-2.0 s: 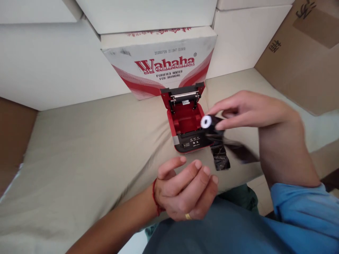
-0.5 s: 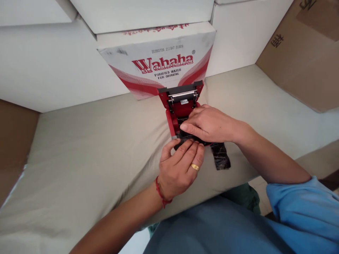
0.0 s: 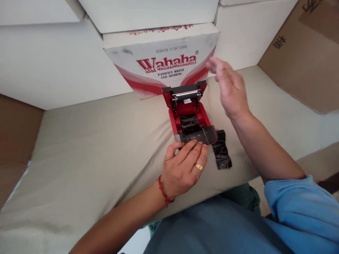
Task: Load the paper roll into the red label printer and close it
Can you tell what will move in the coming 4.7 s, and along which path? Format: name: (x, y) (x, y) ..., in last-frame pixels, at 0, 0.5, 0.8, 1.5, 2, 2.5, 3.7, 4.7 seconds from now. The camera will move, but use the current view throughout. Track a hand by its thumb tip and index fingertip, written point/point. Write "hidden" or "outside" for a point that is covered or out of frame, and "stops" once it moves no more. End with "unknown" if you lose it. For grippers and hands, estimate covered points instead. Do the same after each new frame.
black paper roll with white core: (189, 123) (189, 123) (189, 123) (189, 123) (189, 123) (189, 123) (230, 121) (227, 125)
black paper roll with white core: (220, 137) (220, 137) (220, 137) (220, 137) (220, 137) (220, 137) (220, 137) (196, 117)
left hand: (200, 151)/(207, 149) (199, 152)/(208, 149) (199, 151)/(207, 149) (173, 133)/(165, 108) (178, 135)/(165, 108) (161, 122)/(159, 123) (151, 116)/(150, 119) (157, 125)/(158, 122)
right hand: (219, 64)/(199, 68) (213, 118)/(198, 122) (209, 124)/(196, 124) (210, 147)/(196, 146) (208, 155)/(199, 145) (202, 121)/(197, 126) (236, 119)/(231, 118) (199, 118)/(185, 112)

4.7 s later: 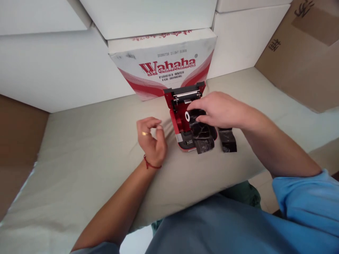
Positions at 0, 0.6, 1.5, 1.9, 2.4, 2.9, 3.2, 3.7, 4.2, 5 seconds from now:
black paper roll with white core: (196, 116) (190, 122) (190, 122) (190, 122) (190, 122) (190, 122) (189, 124) (188, 123) (219, 113) (215, 123)
left hand: (159, 125)/(160, 122) (201, 151)/(213, 145) (202, 148)/(209, 144) (179, 137)/(182, 126) (180, 137)/(169, 111) (181, 137)/(170, 111) (173, 127)/(169, 114) (170, 123)/(168, 116) (171, 122)/(169, 128) (176, 124)/(171, 127)
right hand: (200, 117)/(186, 113) (197, 91)/(190, 94) (206, 125)/(195, 125) (208, 143)/(197, 142) (218, 141)/(208, 144) (220, 136)/(206, 137) (195, 119)/(193, 125) (191, 122)/(190, 122) (216, 115)/(215, 117) unknown

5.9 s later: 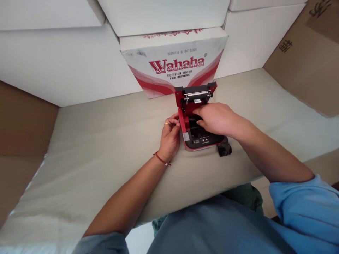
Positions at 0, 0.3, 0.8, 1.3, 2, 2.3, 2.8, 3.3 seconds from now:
left hand: (182, 122)/(177, 124) (178, 122)/(176, 122) (201, 149)/(210, 148) (198, 148)/(210, 151) (202, 153)/(210, 152) (182, 134)/(174, 118) (189, 138)/(174, 108) (180, 130)/(173, 108)
right hand: (201, 121)/(196, 119) (210, 143)/(201, 137) (232, 109)/(221, 95) (228, 105)/(209, 111) (220, 126)/(208, 127) (219, 130)/(207, 131) (215, 145)/(205, 140) (215, 127)/(207, 133)

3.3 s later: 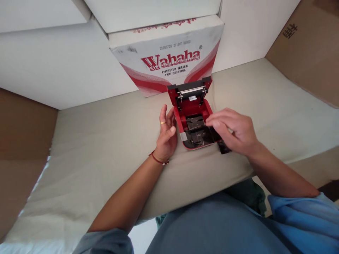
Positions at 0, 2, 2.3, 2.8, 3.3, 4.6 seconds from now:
black paper roll with white core: (224, 146) (225, 124) (195, 118) stops
left hand: (175, 129)/(168, 106) (180, 134)/(174, 107) (181, 134)/(174, 108) (180, 134)/(174, 107) (201, 150)/(198, 135) (203, 144)/(213, 142)
right hand: (211, 124)/(204, 131) (226, 127)/(218, 121) (198, 119)/(190, 114) (194, 119)/(183, 116) (213, 144)/(199, 145) (212, 118)/(203, 119)

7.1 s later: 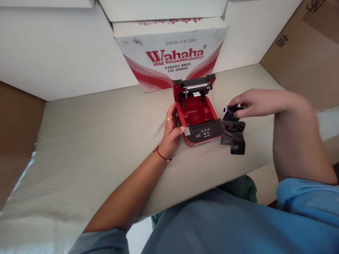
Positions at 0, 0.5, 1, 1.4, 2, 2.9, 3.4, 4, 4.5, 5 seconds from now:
black paper roll with white core: (237, 128) (236, 126) (231, 117) (193, 113) (196, 116) stops
black paper roll with white core: (231, 112) (222, 139) stops
left hand: (185, 130)/(178, 103) (185, 131)/(178, 103) (185, 130)/(178, 103) (185, 130)/(177, 103) (184, 128)/(175, 106) (199, 143)/(211, 138) (190, 140)/(185, 116) (189, 133)/(178, 111) (188, 131)/(169, 100) (188, 132)/(174, 102)
right hand: (231, 116)/(228, 115) (236, 126)/(229, 121) (240, 111)/(233, 101) (198, 113)/(190, 112) (215, 141)/(203, 133) (226, 90)/(206, 101) (219, 114)/(206, 119) (218, 132)/(204, 131) (217, 136)/(205, 134) (213, 125)/(205, 127)

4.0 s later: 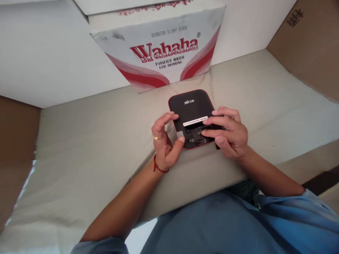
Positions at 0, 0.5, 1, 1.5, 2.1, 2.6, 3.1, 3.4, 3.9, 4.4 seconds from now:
red and black label printer with hinged lid: (194, 118) (194, 120) (191, 116) (192, 114) (193, 114) (193, 114) (193, 114) (193, 114) (192, 110) (192, 110)
black paper roll with white core: (190, 120) (190, 120) (190, 120) (189, 120) (250, 108) (235, 127) (237, 139) stops
black paper roll with white core: (220, 143) (220, 143) (220, 143) (220, 143) (220, 143) (220, 143) (205, 128) (194, 117) (189, 115) (189, 118)
left hand: (183, 139)/(168, 117) (182, 137)/(160, 103) (182, 138)/(166, 104) (181, 136)/(165, 103) (164, 118)/(160, 123) (171, 118)/(159, 134) (171, 124)/(161, 131) (159, 124)/(162, 125) (206, 150)/(215, 141) (205, 148)/(216, 138)
right hand: (214, 137)/(199, 137) (213, 142)/(200, 139) (207, 132)/(199, 132) (189, 110)/(189, 115) (250, 111)/(246, 105) (223, 117)/(215, 110) unknown

